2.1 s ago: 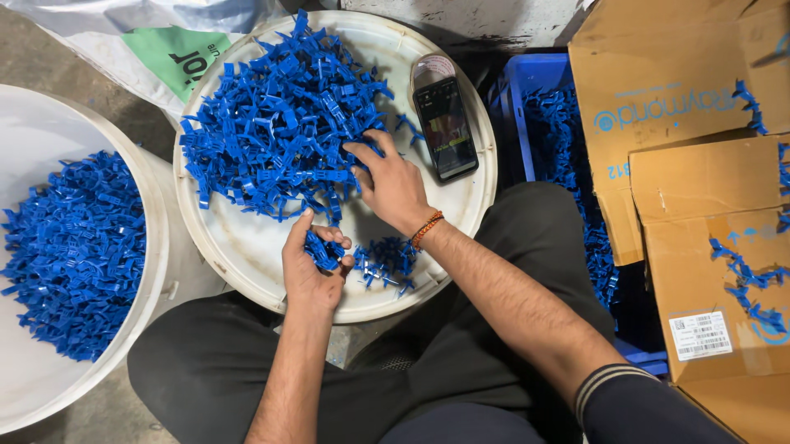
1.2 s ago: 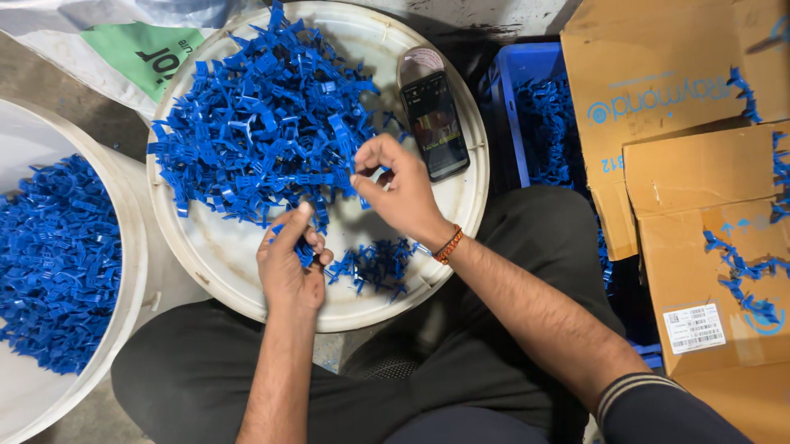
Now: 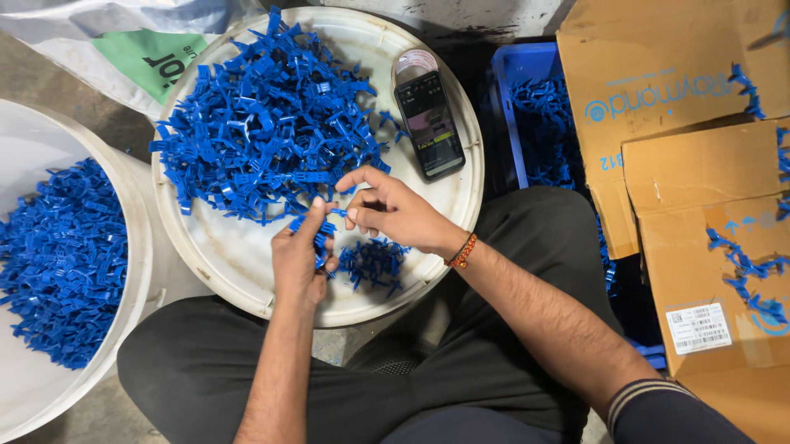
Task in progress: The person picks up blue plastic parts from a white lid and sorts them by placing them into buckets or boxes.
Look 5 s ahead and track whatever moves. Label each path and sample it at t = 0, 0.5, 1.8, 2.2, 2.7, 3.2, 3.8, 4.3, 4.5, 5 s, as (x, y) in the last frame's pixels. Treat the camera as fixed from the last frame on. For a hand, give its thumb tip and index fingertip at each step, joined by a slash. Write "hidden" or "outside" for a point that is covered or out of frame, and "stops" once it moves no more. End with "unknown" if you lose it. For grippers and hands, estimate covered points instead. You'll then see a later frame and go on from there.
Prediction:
handful of blue plastic clips: (318, 241) (321, 241) (313, 232) (299, 234) (304, 242) (299, 236) (284, 240) (279, 228) (302, 232) (302, 241)
blue plastic sprue with clips: hidden hidden (368, 169) (330, 213) (332, 219) (331, 221) (318, 220) (325, 218) (341, 231) (329, 227)
left hand: (320, 202)/(332, 212) (333, 208)/(337, 212) (314, 202)/(317, 204) (284, 196)/(295, 217) (301, 207)/(298, 217) (317, 207)/(315, 219) (288, 208)/(284, 221) (298, 204)/(300, 225) (320, 213)/(314, 220) (305, 210)/(304, 216)
right hand: (353, 216)/(342, 193) (352, 216)/(344, 195) (376, 173)/(380, 163) (373, 221)/(357, 215) (363, 227)/(357, 197) (340, 234)/(344, 219) (348, 220)/(349, 198) (342, 236)/(362, 235) (362, 246)/(375, 242) (339, 242)/(341, 224)

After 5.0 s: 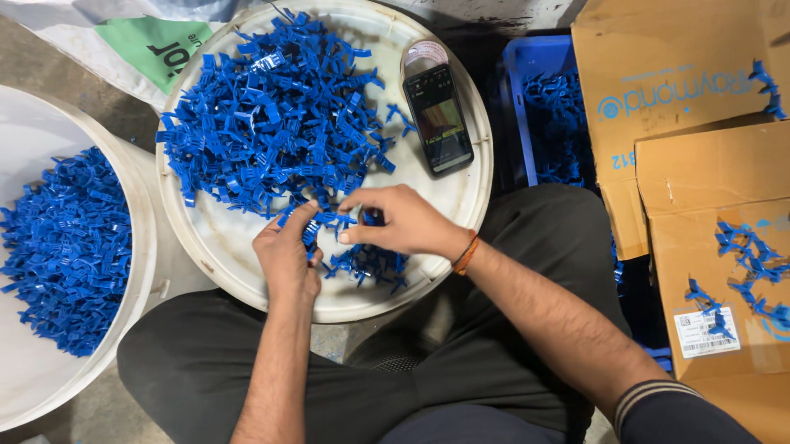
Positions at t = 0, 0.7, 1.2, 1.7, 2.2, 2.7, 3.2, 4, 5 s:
handful of blue plastic clips: (307, 234) (335, 233) (293, 235) (302, 241) (311, 236) (309, 230) (310, 230) (322, 236) (315, 235)
blue plastic sprue with clips: (336, 221) (359, 232) hidden hidden hidden hidden hidden hidden hidden
blue plastic sprue with clips: hidden hidden hidden (346, 178) (336, 211) (335, 219) (351, 252) (339, 220) hidden
left hand: (311, 203)/(310, 209) (344, 218)/(335, 218) (286, 203)/(292, 212) (302, 209)/(300, 216) (311, 198)/(317, 196) (312, 198)/(302, 204) (320, 205)/(312, 210) (326, 205)/(324, 210) (317, 208)/(318, 204)
right hand: (345, 236)/(347, 218) (367, 252)/(388, 249) (375, 223)/(381, 204) (366, 198)/(371, 192) (352, 227)/(359, 226) (349, 245)/(351, 238) (357, 247)/(371, 256) (343, 232)/(345, 229) (386, 215)/(379, 208)

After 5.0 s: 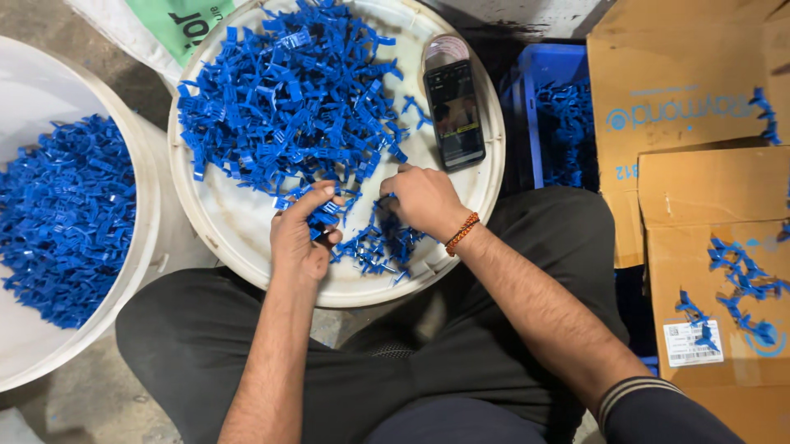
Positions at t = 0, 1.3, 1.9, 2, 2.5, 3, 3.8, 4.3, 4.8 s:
handful of blue plastic clips: (323, 217) (327, 215) (310, 215) (303, 213) (311, 213) (319, 219) (325, 226) (328, 221) (347, 222)
blue plastic sprue with clips: hidden (356, 198) (350, 206) (375, 212) (352, 200) (347, 204) (394, 218) (407, 163) hidden
left hand: (328, 189)/(329, 186) (334, 183)/(327, 186) (317, 185)/(312, 191) (306, 182)/(302, 190) (315, 184)/(315, 192) (329, 189)/(319, 196) (337, 198)/(331, 203) (330, 191)/(344, 195) (340, 197)/(352, 189)
right hand: (393, 203)/(386, 196) (371, 213)/(374, 198) (371, 227)/(367, 225) (372, 224)/(369, 223) (366, 187)/(358, 194) (361, 209)/(357, 217) (379, 248)/(382, 248) (377, 163)/(378, 179) (345, 212)/(342, 201)

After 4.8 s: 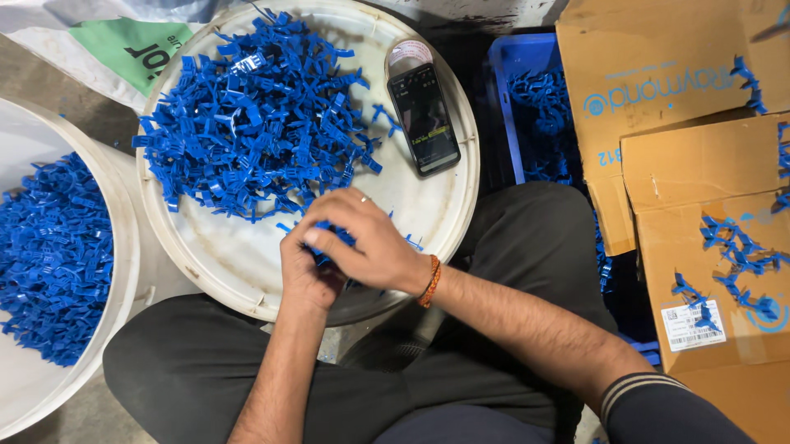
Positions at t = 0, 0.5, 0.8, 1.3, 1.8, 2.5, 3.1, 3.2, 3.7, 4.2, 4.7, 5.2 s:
handful of blue plastic clips: (326, 241) (325, 239) (322, 240) (293, 232) (288, 233) (284, 233) (308, 239) (306, 241) (249, 235) hidden hidden hidden
left hand: (316, 216)/(329, 206) (307, 217)/(327, 203) (309, 214)/(325, 205) (274, 206)/(291, 204) (268, 209)/(286, 205) (269, 208)/(284, 205) (291, 213)/(310, 202) (289, 215)/(311, 202) (221, 218)/(243, 202) outside (305, 198)/(311, 191) (289, 201)/(298, 201)
right hand: (312, 236)/(308, 226) (314, 249)/(294, 213) (321, 225)/(309, 195) (347, 218)/(326, 183) (362, 212)/(352, 204) (339, 187)/(332, 189) (314, 207)/(304, 199) (309, 226)/(298, 208) (343, 193)/(339, 185) (326, 232)/(323, 230) (319, 212)/(310, 222) (354, 251)/(369, 242)

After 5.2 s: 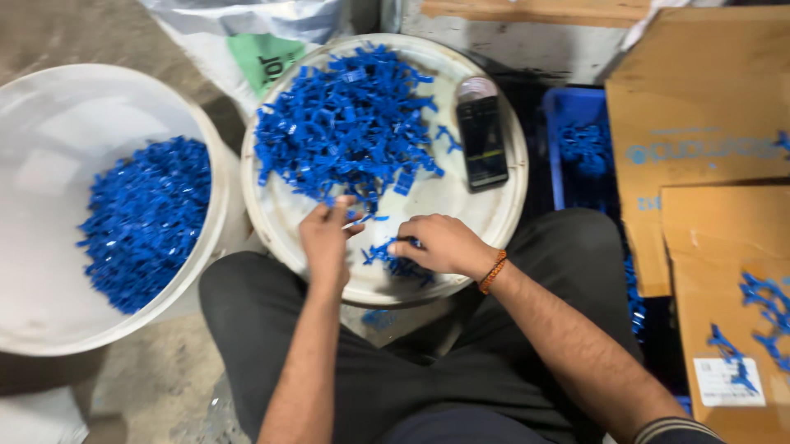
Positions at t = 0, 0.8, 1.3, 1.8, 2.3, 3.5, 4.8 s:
blue plastic sprue with clips: hidden (428, 173) (410, 203) (395, 203) (384, 209) (380, 214) (396, 217)
left hand: (344, 199)/(350, 202) (360, 204)/(364, 214) (378, 205)/(372, 208) (379, 193)/(388, 208) (370, 197)/(381, 201) (362, 199)/(371, 209) (383, 212)/(385, 222)
right hand: (393, 248)/(406, 245) (400, 189)/(413, 187) (405, 224)/(415, 213) (398, 216)/(400, 221) (392, 208)/(389, 227) (396, 211)/(396, 228) (394, 226)/(395, 214)

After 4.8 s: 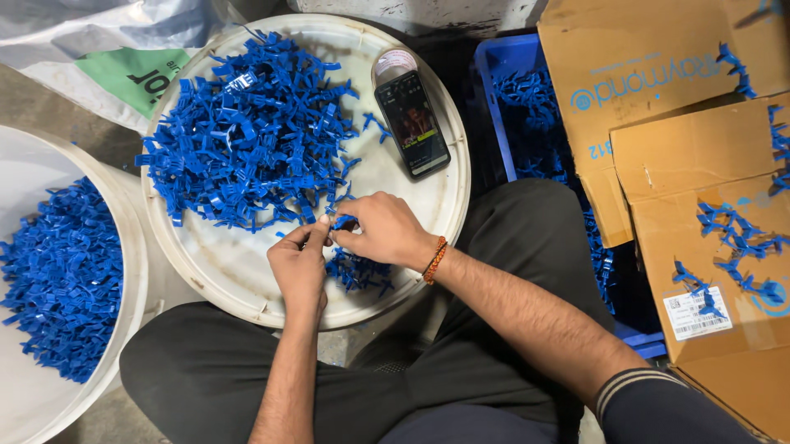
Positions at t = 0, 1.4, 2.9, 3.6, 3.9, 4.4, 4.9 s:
blue plastic sprue with clips: (339, 222) (323, 226) (330, 214) (328, 221) (335, 231) hidden hidden
few blue plastic clips: (304, 244) (313, 248) (311, 254) (304, 241) (309, 248) (344, 257) (314, 254)
left hand: (324, 219)/(330, 228) (305, 216)/(316, 232) (315, 217)/(315, 223) (329, 220)/(328, 219) (344, 231)/(331, 229) (372, 253)/(360, 244) (338, 236)/(339, 230)
right hand: (337, 235)/(337, 220) (335, 231)/(339, 221) (337, 225)/(333, 209) (338, 237)/(343, 214) (351, 241)/(350, 212) (382, 197)/(375, 184) (362, 210)/(361, 205)

